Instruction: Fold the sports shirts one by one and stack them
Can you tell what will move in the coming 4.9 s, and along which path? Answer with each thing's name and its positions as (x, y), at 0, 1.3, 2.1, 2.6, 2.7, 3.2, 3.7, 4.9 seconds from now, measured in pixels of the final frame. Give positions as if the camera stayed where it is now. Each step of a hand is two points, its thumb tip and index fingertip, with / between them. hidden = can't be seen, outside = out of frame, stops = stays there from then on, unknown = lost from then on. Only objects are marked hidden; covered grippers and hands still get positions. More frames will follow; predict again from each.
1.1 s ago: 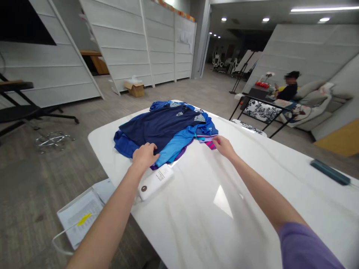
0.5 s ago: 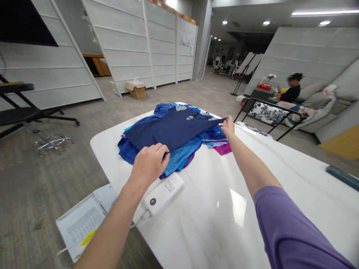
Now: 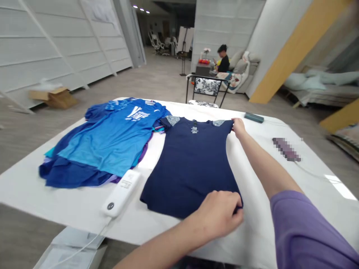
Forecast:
navy T-shirt with patterned shoulders: (192, 164) (226, 188) (209, 184) (234, 186) (234, 185) (230, 178) (226, 173) (227, 180)
left hand: (243, 215)/(242, 213) (198, 224)/(191, 201) (176, 226)/(173, 226) (243, 254)/(246, 247) (250, 250)/(248, 236) (236, 240)/(238, 209) (232, 242)/(233, 208) (294, 266)/(281, 252)
right hand: (234, 121)/(231, 119) (238, 148)/(242, 141) (182, 128)/(184, 129) (223, 124)/(220, 126) (226, 127)/(224, 124) (205, 125)/(207, 123) (207, 120)/(207, 120) (249, 138)/(249, 135)

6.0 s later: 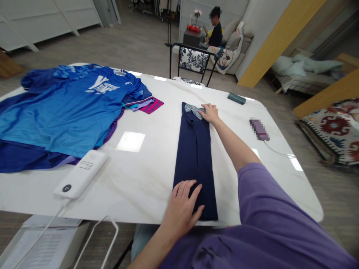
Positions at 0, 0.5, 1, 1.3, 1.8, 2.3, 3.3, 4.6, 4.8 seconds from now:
navy T-shirt with patterned shoulders: (195, 155) (195, 155) (195, 154) (193, 154) (192, 156) (197, 164) (199, 184) (199, 159) (200, 162)
left hand: (200, 203)/(202, 186) (199, 205)/(195, 188) (192, 198)/(193, 198) (189, 197)/(189, 196) (193, 202)/(193, 192) (189, 209)/(190, 200) (177, 260)/(186, 254) (211, 187)/(210, 166) (210, 197)/(207, 176)
right hand: (200, 112)/(201, 107) (200, 108)/(201, 106) (190, 108)/(190, 107) (189, 108)/(190, 105) (211, 159)/(214, 161) (204, 221)/(207, 199) (215, 258)/(203, 251) (211, 140)/(215, 136) (206, 139)/(211, 140)

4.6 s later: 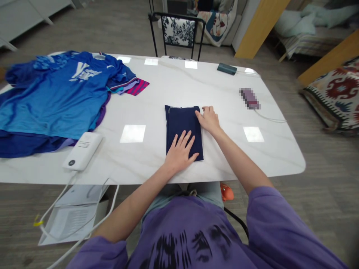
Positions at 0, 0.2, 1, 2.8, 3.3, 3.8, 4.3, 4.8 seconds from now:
navy T-shirt with patterned shoulders: (183, 129) (184, 131) (250, 137) (268, 135) stops
blue gradient Yantai marathon T-shirt: (62, 96) (62, 96) hidden (57, 98) (116, 111) (192, 134) (191, 139) (189, 145)
left hand: (197, 153)/(196, 135) (196, 160)/(193, 143) (263, 167)/(263, 168) (63, 122)/(68, 125) (145, 140)/(146, 141) (221, 168)/(219, 158) (158, 179)/(158, 161) (173, 92)/(168, 87)
right hand: (196, 112)/(202, 109) (193, 112)/(199, 114) (262, 124)/(264, 120) (119, 66)/(122, 65) (174, 69)/(174, 69) (236, 97)/(238, 89) (224, 176)/(224, 153) (216, 99)/(221, 94)

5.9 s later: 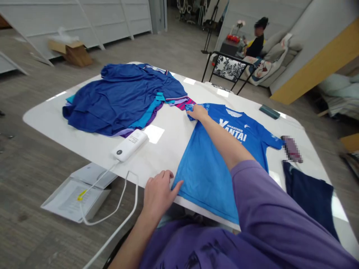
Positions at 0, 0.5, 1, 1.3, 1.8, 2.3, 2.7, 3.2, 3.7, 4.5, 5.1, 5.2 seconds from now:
blue gradient Yantai marathon T-shirt: (216, 161) (214, 157) (248, 169) (257, 169) (250, 147) (250, 147) (244, 160) (243, 161) (245, 152) (217, 152) (219, 152) (214, 155)
left hand: (179, 179)/(172, 179) (184, 184)/(184, 187) (247, 216)/(243, 207) (232, 198)/(235, 179) (217, 196)/(222, 173) (221, 191)/(227, 176) (264, 240)/(261, 222) (239, 212)/(244, 205) (235, 201)/(241, 190) (196, 183)/(196, 184) (198, 183)/(201, 172) (197, 183)/(204, 168)
right hand: (187, 111)/(193, 110) (199, 103)/(199, 104) unknown

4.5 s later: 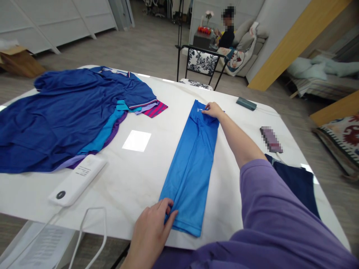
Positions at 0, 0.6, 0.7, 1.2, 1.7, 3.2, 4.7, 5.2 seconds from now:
blue gradient Yantai marathon T-shirt: (192, 166) (195, 166) (194, 166) (193, 167) (194, 168) (214, 204) (207, 158) outside
left hand: (172, 209)/(174, 208) (174, 211)/(176, 195) (174, 209)/(179, 189) (173, 213)/(181, 186) (176, 211)/(183, 188) (202, 193)/(194, 187) (205, 135)/(200, 127) outside
right hand: (202, 112)/(205, 109) (219, 111)/(217, 109) (222, 112)/(221, 111) (218, 111)/(218, 111) (195, 121)/(199, 111) (250, 197)/(237, 187) (227, 140)/(230, 138) outside

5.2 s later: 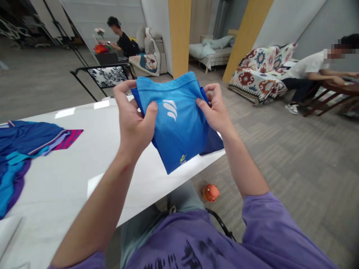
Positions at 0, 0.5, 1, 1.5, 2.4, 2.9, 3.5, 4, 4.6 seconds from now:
blue gradient Yantai marathon T-shirt: (177, 123) (207, 134) (199, 139) stops
royal blue polo with striped trim: (25, 140) (25, 140) (25, 140) (25, 140) outside outside (110, 162) (108, 168) (111, 169)
left hand: (158, 103)/(138, 87) (196, 127)/(191, 118) (196, 154)/(189, 138) outside outside (68, 190)/(67, 198) (110, 195)/(110, 188) (66, 242)/(67, 239) outside/(21, 264)
right hand: (196, 100)/(199, 93) (206, 121)/(207, 114) (204, 131)/(201, 124) (142, 148)/(144, 143) unknown

